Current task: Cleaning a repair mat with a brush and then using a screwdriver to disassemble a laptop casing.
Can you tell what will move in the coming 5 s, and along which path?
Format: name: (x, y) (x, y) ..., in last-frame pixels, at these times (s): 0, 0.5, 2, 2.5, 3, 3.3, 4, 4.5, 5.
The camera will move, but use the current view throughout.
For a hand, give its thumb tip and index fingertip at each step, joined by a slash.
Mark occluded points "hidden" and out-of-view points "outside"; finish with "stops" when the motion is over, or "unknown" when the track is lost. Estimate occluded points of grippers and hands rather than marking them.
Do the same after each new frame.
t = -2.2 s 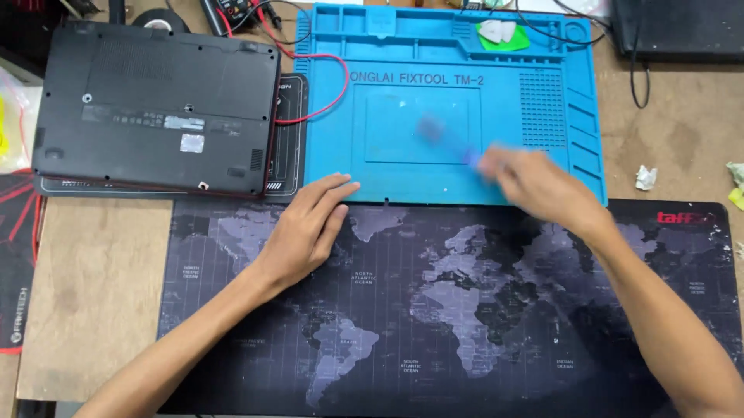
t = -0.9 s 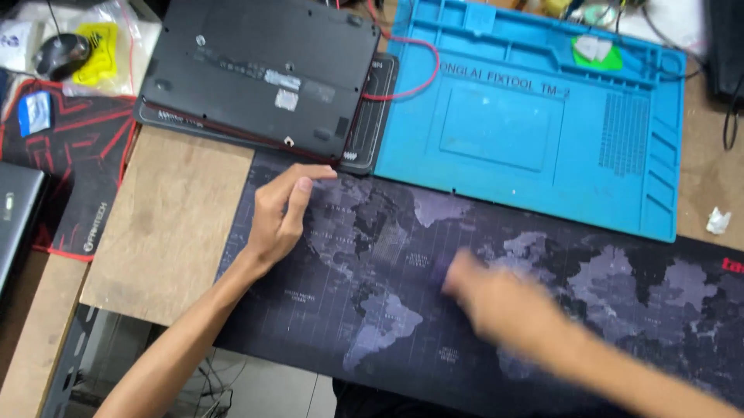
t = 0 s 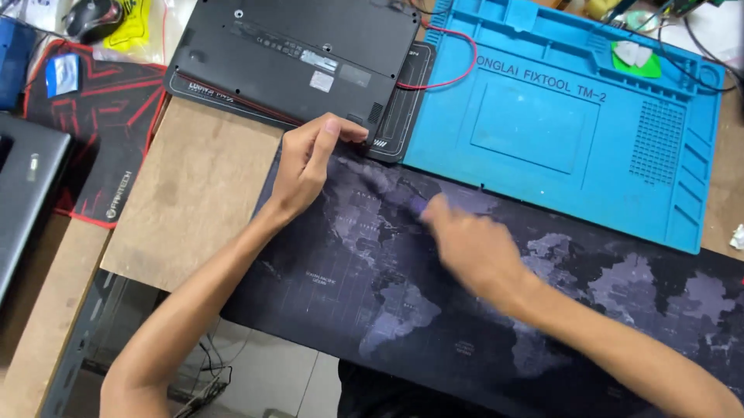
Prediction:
purple toothbrush: (416, 206) (354, 307) (493, 392) (637, 259) outside (630, 349) (621, 317) (554, 397) (555, 292)
left hand: (334, 121)/(365, 138) (313, 99)/(356, 119) (435, 187)/(404, 190) (494, 223)/(501, 208) (513, 259)/(549, 225) (522, 280)/(560, 237) (468, 412)/(529, 403) (502, 266)/(532, 243) (483, 257)/(523, 237)
right hand: (437, 225)/(436, 221) (376, 306)/(386, 315) (526, 377)/(513, 391) (646, 277)/(653, 286) (606, 413)/outside (646, 368)/(618, 375) (646, 340)/(612, 336) (576, 398)/outside (558, 313)/(561, 324)

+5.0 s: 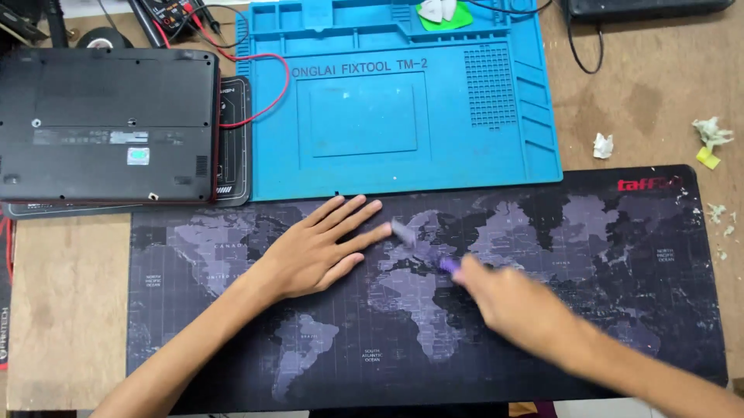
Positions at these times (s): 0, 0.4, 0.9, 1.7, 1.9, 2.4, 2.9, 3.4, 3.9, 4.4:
purple toothbrush: (449, 265) (504, 402) (528, 228) (532, 211) (528, 365) (501, 339) (514, 194) (421, 262) (412, 254) (412, 254)
black laptop with stickers on its underside: (105, 125) (105, 125) (105, 125) (105, 125) (105, 125) (105, 125) (105, 125) (105, 125) (105, 125) (127, 129)
left hand: (363, 259)/(391, 226) (350, 277)/(358, 226) (377, 276)/(392, 226) (406, 295)/(426, 241) (408, 289)/(429, 242) outside (351, 305)/(379, 268) (297, 199)/(302, 252) (228, 161)/(237, 151) (46, 117)/(3, 116)
right hand: (460, 283)/(469, 291) (517, 399)/(533, 412) (549, 226)/(547, 253) (546, 212)/(542, 231) (548, 348)/(558, 379) (519, 332)/(525, 350) (531, 200)/(533, 229) (438, 265)/(431, 250) (266, 159)/(257, 152) (189, 145)/(221, 122)

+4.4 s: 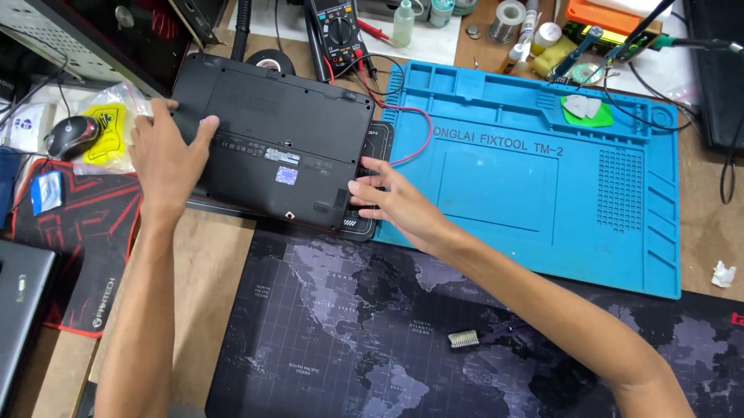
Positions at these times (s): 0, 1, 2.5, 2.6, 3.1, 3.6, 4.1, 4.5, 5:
purple toothbrush: (511, 333) (511, 333) (553, 306) (619, 227) (668, 200) (723, 170) stops
black laptop with stickers on its underside: (267, 142) (359, 146) (509, 215) (507, 214) (516, 216) (518, 217) (521, 216) stops
left hand: (210, 119)/(175, 109) (276, 98)/(232, 136) (470, 152)/(443, 129) (492, 160)/(471, 127) (515, 164)/(494, 133) (506, 169)/(491, 138) (495, 167)/(483, 142) (543, 121)/(513, 125) (548, 97)/(542, 84)
right hand: (351, 184)/(361, 160) (467, 151)/(472, 144) (549, 320)/(528, 317) (600, 227)/(590, 237) (629, 158)/(637, 151) (598, 181)/(608, 154) (597, 167)/(606, 156) (617, 87)/(625, 66) (578, 85)/(578, 82)

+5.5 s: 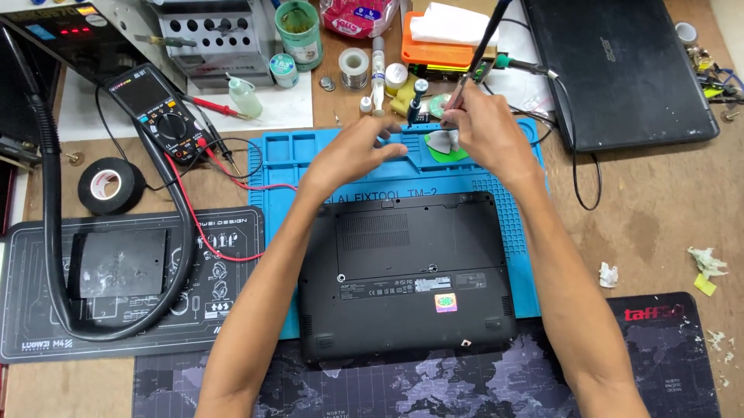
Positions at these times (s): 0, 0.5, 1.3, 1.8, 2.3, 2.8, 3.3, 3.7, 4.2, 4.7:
dark precision screwdriver with blue cap: (475, 60) (416, 119) (449, 136) (434, 149) (417, 159) (377, 188) (328, 192) (428, 178) (512, 238) (527, 249)
left hand: (403, 149)/(399, 130) (437, 141)/(442, 145) (412, 176)/(429, 148) (419, 179)/(429, 158) (413, 178)/(425, 162) (357, 217)/(372, 199) (275, 182)/(293, 154) (347, 189)/(354, 165) (420, 222)/(405, 194) (430, 201)/(402, 223)
right hand: (449, 113)/(450, 113) (405, 186)/(415, 182) (463, 125)/(511, 96) (438, 143)/(473, 113) (421, 151)/(449, 121) (393, 177)/(419, 152) (355, 176)/(376, 153) (435, 137)/(463, 90) (491, 242)/(506, 232) (497, 241)/(513, 227)

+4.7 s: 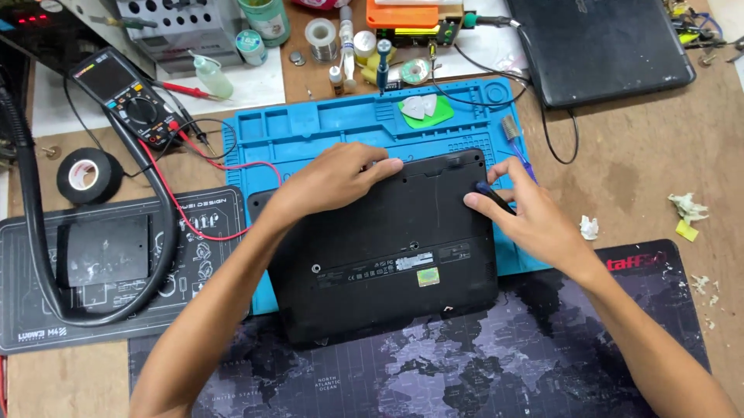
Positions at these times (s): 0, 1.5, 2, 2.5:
black laptop with stickers on its underside: (378, 250) (407, 259) stops
dark precision screwdriver with blue cap: (498, 200) (428, 163) (516, 140) (517, 196)
left hand: (400, 161)/(376, 187) (331, 176)/(337, 179) (339, 177)/(337, 180) (342, 209)/(331, 174)
right hand: (471, 198)/(488, 184) (416, 173)/(411, 162) (486, 141)/(496, 141) (484, 208)/(505, 196)

